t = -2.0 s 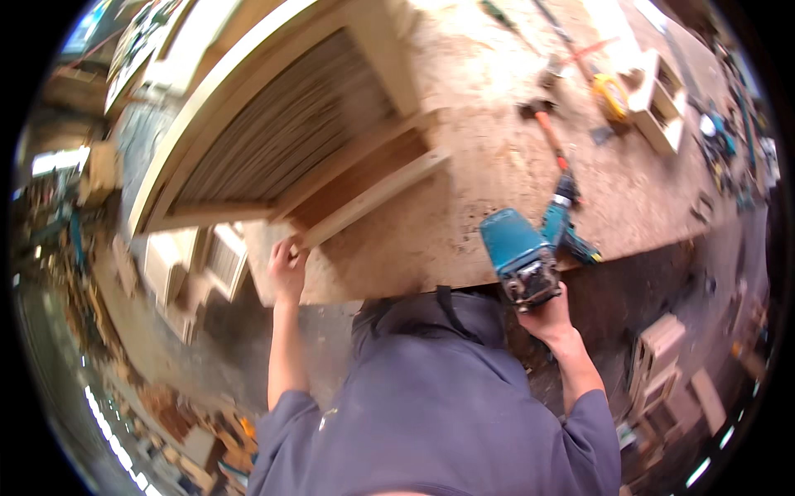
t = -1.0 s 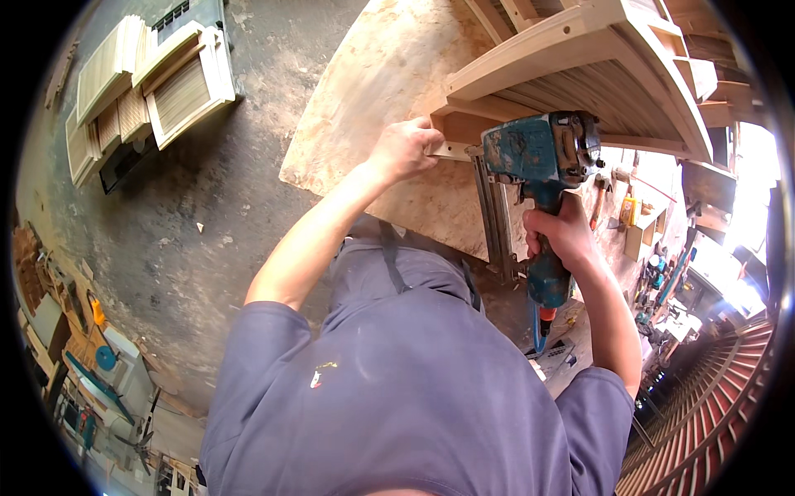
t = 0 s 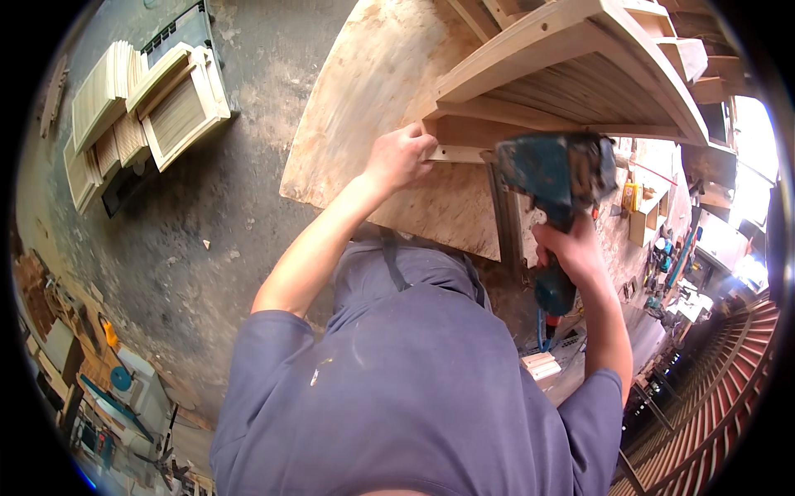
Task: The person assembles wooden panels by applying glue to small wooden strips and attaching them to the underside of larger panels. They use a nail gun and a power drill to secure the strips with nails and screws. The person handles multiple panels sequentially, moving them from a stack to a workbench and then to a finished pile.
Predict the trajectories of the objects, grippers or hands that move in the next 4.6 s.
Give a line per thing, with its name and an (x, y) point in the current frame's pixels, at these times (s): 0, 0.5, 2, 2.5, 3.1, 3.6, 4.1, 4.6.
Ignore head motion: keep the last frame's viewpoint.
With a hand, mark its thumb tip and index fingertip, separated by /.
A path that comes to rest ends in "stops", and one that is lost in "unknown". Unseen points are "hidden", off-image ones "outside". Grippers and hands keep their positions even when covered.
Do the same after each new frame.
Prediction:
teal pneumatic nail gun: (550, 198) (626, 285) (612, 253) stops
framed wooden panel with drilled strip: (571, 93) (542, 91) (505, 69) (514, 79) (549, 86) stops
left hand: (426, 163)/(429, 148) (536, 171)/(551, 162) (506, 161)/(512, 148) (512, 167)/(520, 155) (567, 174)/(566, 167) (570, 208)/(574, 215) (538, 218)/(537, 217) (543, 198)/(539, 197)
right hand: (539, 228)/(543, 233) (605, 291)/(605, 293) (628, 218)/(629, 216) (632, 213)/(632, 213) (653, 226)/(654, 225) (643, 220)/(641, 219) (641, 202)/(641, 199) (603, 178)/(602, 166)

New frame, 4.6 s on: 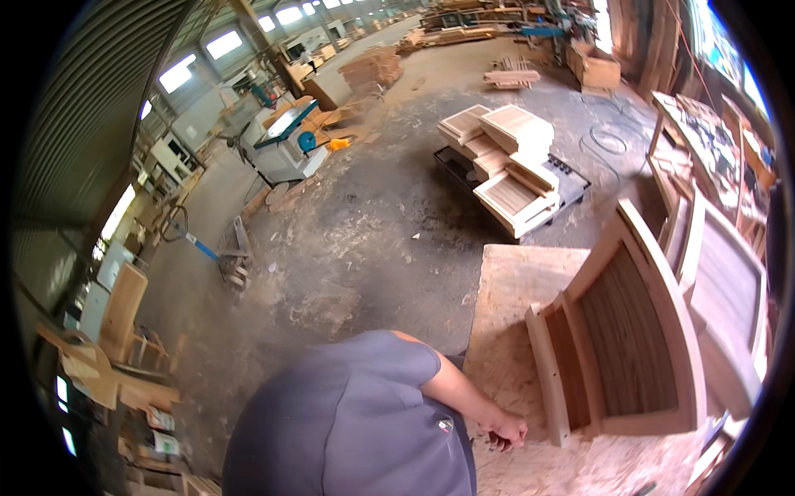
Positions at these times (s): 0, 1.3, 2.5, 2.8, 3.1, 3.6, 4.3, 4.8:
teal cordless drill: hidden outside outside outside outside (587, 478) (584, 479) outside
framed wooden panel with drilled strip: (617, 341) (617, 341) (617, 341) (617, 341) (617, 341) (606, 339) (589, 344) (565, 346)
left hand: (517, 447)/(516, 446) (502, 396)/(500, 397) (556, 404)/(551, 410) (557, 431)/(553, 436) (558, 447)/(559, 455) (553, 407)/(560, 400) (550, 405)/(549, 403) (551, 403)/(550, 401)
right hand: (567, 475)/(578, 468) outside (479, 489)/(507, 488) outside outside (589, 471)/(606, 452) (591, 469)/(608, 443) (581, 477)/(605, 454)

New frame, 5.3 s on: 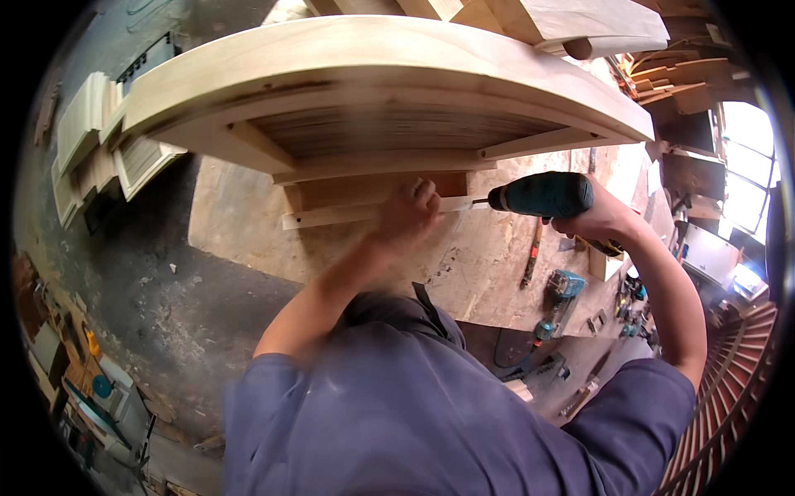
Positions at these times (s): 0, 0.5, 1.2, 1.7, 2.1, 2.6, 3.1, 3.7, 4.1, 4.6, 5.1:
teal cordless drill: (547, 196) (557, 242) (523, 290) (527, 287) (536, 296) (520, 202) (473, 210) (459, 213) (454, 214) (457, 195) (492, 234)
framed wooden panel with drilled strip: (391, 128) (400, 122) (400, 122) (400, 122) (400, 122) (400, 122) (416, 121) (444, 125) (452, 124) (441, 120) (418, 126)
left hand: (429, 208)/(431, 201) (382, 232)/(392, 226) (388, 248)/(390, 252) (391, 246)/(397, 246) (405, 258)/(408, 259) (411, 207)/(415, 206) (374, 211)/(366, 199) (375, 215)/(371, 205) (375, 214)/(371, 205) (377, 210)/(370, 197) (351, 248)/(355, 232)
right hand: (558, 225)/(542, 196) (550, 286)/(544, 244) (514, 324)/(508, 297) (519, 322)/(512, 293) (531, 322)/(520, 273) (529, 241)/(519, 207) (491, 236)/(450, 189) (478, 241)/(434, 188) (472, 239)/(425, 186) (484, 220)/(442, 171) (496, 278)/(482, 240)

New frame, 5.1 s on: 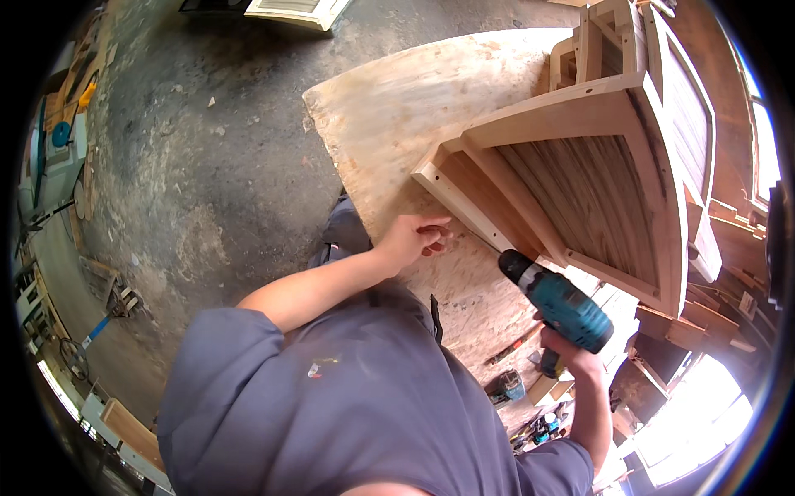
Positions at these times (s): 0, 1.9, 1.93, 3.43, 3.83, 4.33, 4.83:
teal cordless drill: (563, 305) (538, 211) (538, 209) (502, 215) (516, 259) (478, 335) (484, 338)
framed wooden panel with drilled strip: (571, 201) (571, 201) (571, 201) (585, 222) (569, 214) (552, 200) (556, 177)
left hand: (440, 232)/(451, 223) (447, 184)/(448, 181) (448, 175)/(446, 161) (504, 158)/(504, 143) (496, 153)/(512, 122) (449, 151)/(455, 128) (404, 212)/(408, 201)
right hand: (544, 334)/(552, 304) (535, 241)/(529, 181) (533, 239)/(526, 179) (509, 238)/(494, 163) (523, 296)/(526, 218) (465, 352)/(494, 336) (570, 283)/(591, 274)

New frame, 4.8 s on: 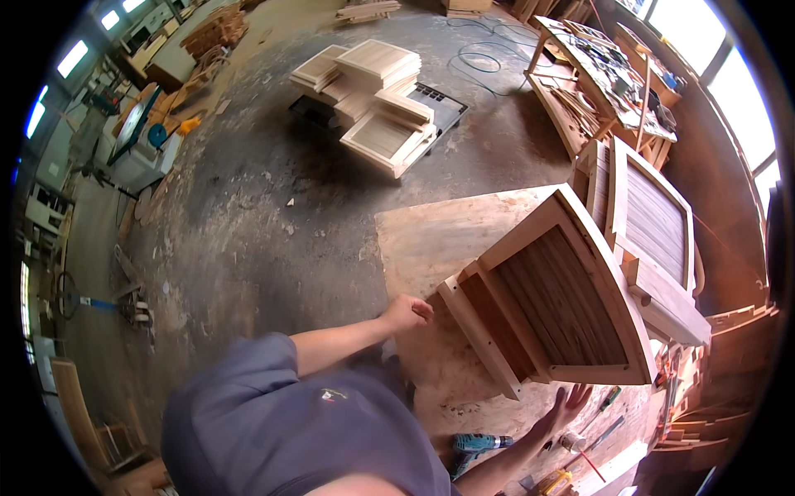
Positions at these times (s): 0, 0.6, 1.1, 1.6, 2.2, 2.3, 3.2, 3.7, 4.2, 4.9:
framed wooden panel with drilled strip: (553, 301) (528, 302) (467, 180) (430, 92) (474, 69) (476, 67) (471, 86) (443, 111) (434, 128) (436, 103)
left hand: (427, 318)/(432, 311) (455, 320)/(461, 326) (382, 206)/(387, 212) (372, 109)/(366, 112) (434, 66)/(420, 64) (439, 63)/(425, 62) (444, 83)/(428, 88) (424, 109)/(414, 116) (408, 95)/(400, 91) (354, 176)/(364, 182)
right hand: (562, 390)/(586, 386) (521, 392)/(549, 396) (458, 280)/(507, 293) (503, 150)/(543, 137) (506, 67)/(520, 62) (510, 63)/(524, 59) (498, 78)/(500, 73) (463, 97)/(463, 96) (450, 101)/(453, 101) (433, 110)/(434, 114)

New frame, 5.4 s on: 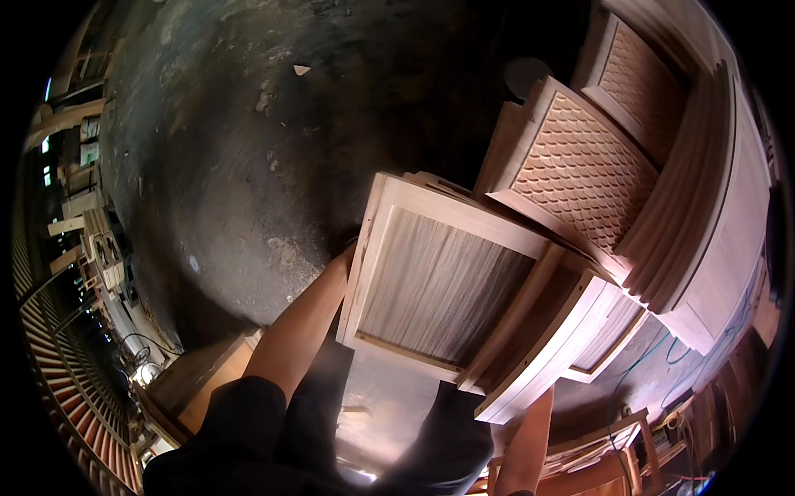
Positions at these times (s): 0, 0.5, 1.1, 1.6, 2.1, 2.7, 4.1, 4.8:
framed wooden panel with grained inset: outside outside outside outside outside outside (215, 468) (253, 478)
left hand: (376, 224)/(393, 236) (346, 220)/(356, 229) (288, 291)/(306, 248) (301, 283)/(328, 286) (211, 478)/(217, 479) (200, 485)/(207, 483) (185, 484)/(198, 493) (199, 493)/outside
right hand: (550, 366)/(545, 356) (546, 349)/(545, 346) (361, 464)/(380, 473) (254, 488)/outside outside outside (189, 444)/(192, 439) (181, 444)/(181, 437)

